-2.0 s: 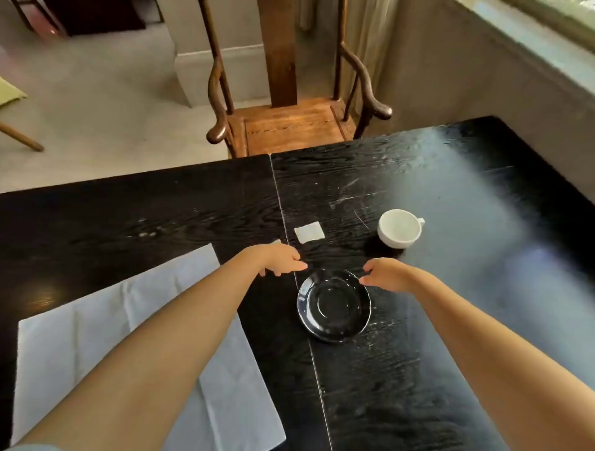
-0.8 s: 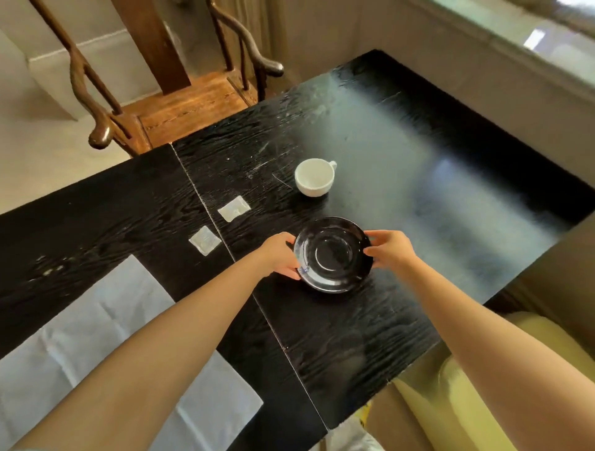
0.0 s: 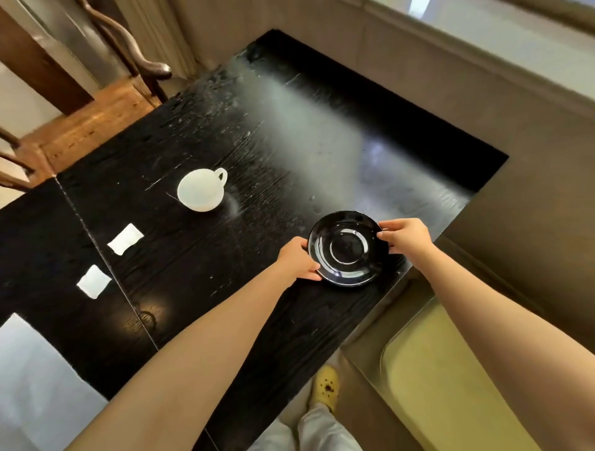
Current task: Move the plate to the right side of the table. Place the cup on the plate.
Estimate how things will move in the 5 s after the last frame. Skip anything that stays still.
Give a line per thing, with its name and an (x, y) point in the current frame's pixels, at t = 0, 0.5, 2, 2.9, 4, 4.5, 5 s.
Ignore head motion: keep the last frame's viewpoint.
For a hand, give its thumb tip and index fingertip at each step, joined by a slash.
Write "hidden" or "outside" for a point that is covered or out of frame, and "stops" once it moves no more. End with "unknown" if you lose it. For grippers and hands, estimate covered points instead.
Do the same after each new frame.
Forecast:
black saucer plate: (348, 247) (346, 247) (353, 260) stops
white cup: (201, 190) (201, 190) (202, 189) (257, 174) (347, 237) stops
left hand: (317, 269)/(313, 248) (317, 268)/(310, 247) (196, 213)/(188, 193) (253, 199)/(246, 162) (340, 262)/(335, 226) (340, 262)/(333, 226) (323, 258)/(314, 220)
right hand: (379, 237)/(376, 227) (378, 235)/(374, 226) (226, 176)/(217, 174) (284, 168)/(278, 164) (368, 226)/(363, 225) (369, 228)/(363, 225) (373, 227)/(369, 220)

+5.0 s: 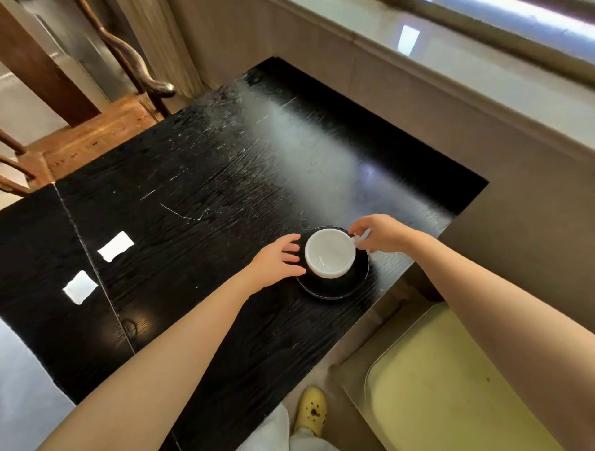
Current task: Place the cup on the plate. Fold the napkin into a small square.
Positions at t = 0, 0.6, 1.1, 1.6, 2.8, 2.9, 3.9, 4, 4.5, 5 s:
white cloth napkin: (26, 395) (26, 395) (26, 395) (26, 395) (26, 395) (26, 395) (78, 380) (77, 379) (95, 389) (90, 393)
left hand: (305, 271)/(299, 234) (172, 263)/(175, 246) outside outside outside outside outside outside outside outside
right hand: (355, 243)/(353, 236) (267, 231)/(263, 213) (31, 354)/(51, 320) outside outside outside outside outside outside outside

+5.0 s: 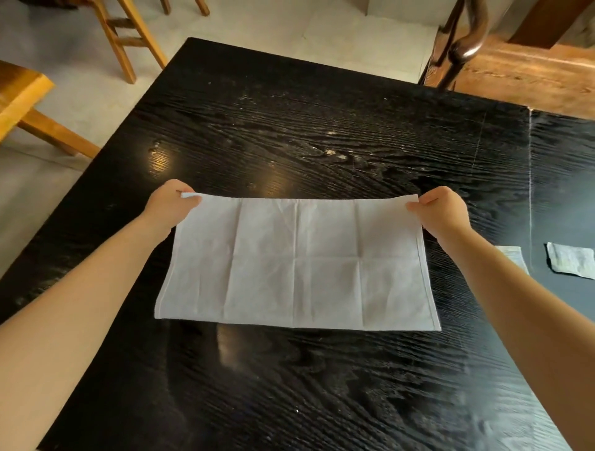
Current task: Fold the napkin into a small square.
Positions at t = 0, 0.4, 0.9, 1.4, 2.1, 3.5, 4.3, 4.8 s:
white cloth napkin: (296, 260) (297, 259) (330, 242) outside outside (517, 402) (535, 411) (535, 411)
left hand: (201, 195)/(202, 201) (203, 196)/(201, 207) (196, 180)/(200, 171) (339, 130)/(335, 120) outside (531, 405)/(504, 351) (484, 380)/(467, 327) (514, 442)/(496, 380)
right hand: (410, 203)/(418, 214) (411, 194)/(412, 204) (533, 206)/(526, 206) unknown

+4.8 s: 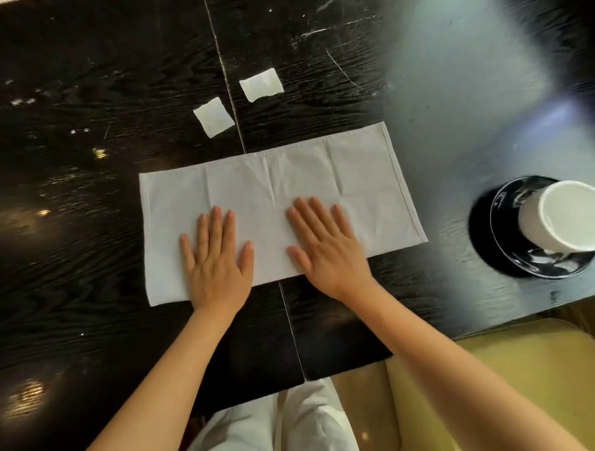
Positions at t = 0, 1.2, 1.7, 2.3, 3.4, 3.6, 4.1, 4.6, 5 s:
white cloth napkin: (278, 216) (272, 190) (272, 178) (272, 179) (272, 179) (272, 179) (260, 160) (273, 186) (274, 185)
left hand: (248, 245)/(226, 211) (144, 207)/(151, 202) (140, 172)/(138, 182) (197, 172)/(196, 145) (193, 225)/(202, 187) (169, 226)/(192, 188) (133, 182)/(149, 175) (157, 192)/(160, 183) (166, 189)/(144, 156)
right hand: (293, 246)/(295, 210) (397, 152)/(393, 159) (389, 124)/(393, 130) (284, 134)/(278, 116) (358, 173)/(356, 149) (385, 180)/(367, 151) (392, 138)/(387, 135) (384, 150)/(385, 152) (379, 142)/(377, 139)

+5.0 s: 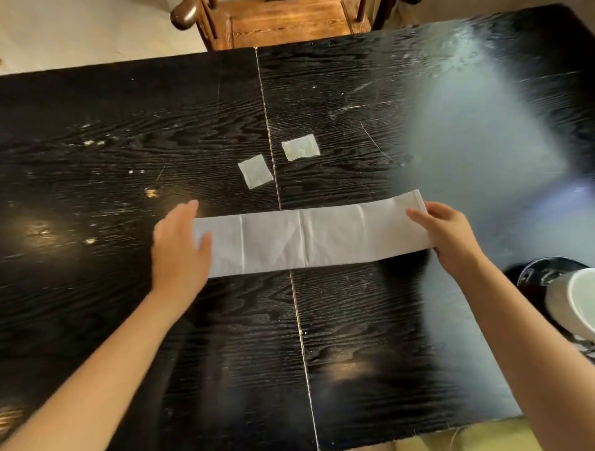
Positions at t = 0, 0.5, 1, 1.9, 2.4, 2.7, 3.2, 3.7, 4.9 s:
white cloth napkin: (304, 238) (301, 238) (276, 243) (271, 240) (271, 240) (271, 240) (273, 238) (303, 239) (301, 240)
left hand: (206, 233)/(192, 202) (303, 244)/(294, 212) (291, 242)/(285, 212) (319, 231)/(311, 200) (317, 232)/(311, 201) (206, 238)/(166, 223) (193, 218)/(194, 218) (307, 238)/(282, 217) (288, 216)/(276, 189)
right hand: (407, 210)/(405, 206) (379, 231)/(379, 202) (313, 243)/(321, 221) (349, 239)/(358, 208) (326, 238)/(332, 203) (322, 241)/(324, 205) (321, 240)/(325, 206) stops

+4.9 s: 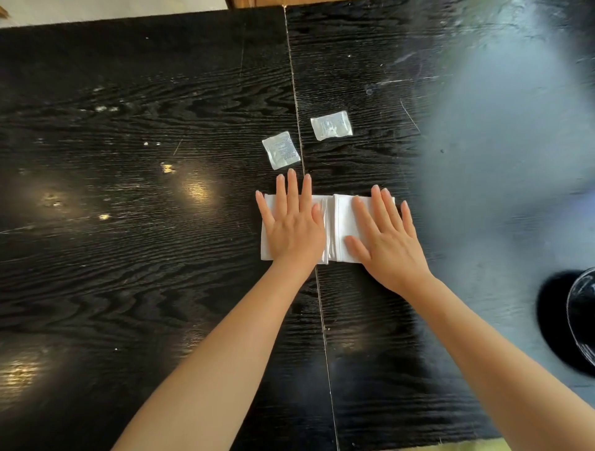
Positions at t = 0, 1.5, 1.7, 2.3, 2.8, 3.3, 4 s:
white cloth napkin: (328, 229) (314, 240) (315, 239) (316, 238) (316, 235) (344, 232) (355, 244)
left hand: (315, 202)/(303, 171) (276, 222)/(265, 226) (277, 221)/(264, 226) (281, 231)/(267, 221) (275, 222)/(270, 217) (335, 238)/(329, 211) (382, 288)/(376, 258)
right hand: (348, 233)/(361, 194) (321, 209)/(321, 207) (322, 205)/(319, 207) (324, 202)/(327, 185) (307, 220)/(320, 185) (340, 254)/(358, 214) (392, 234)/(382, 225)

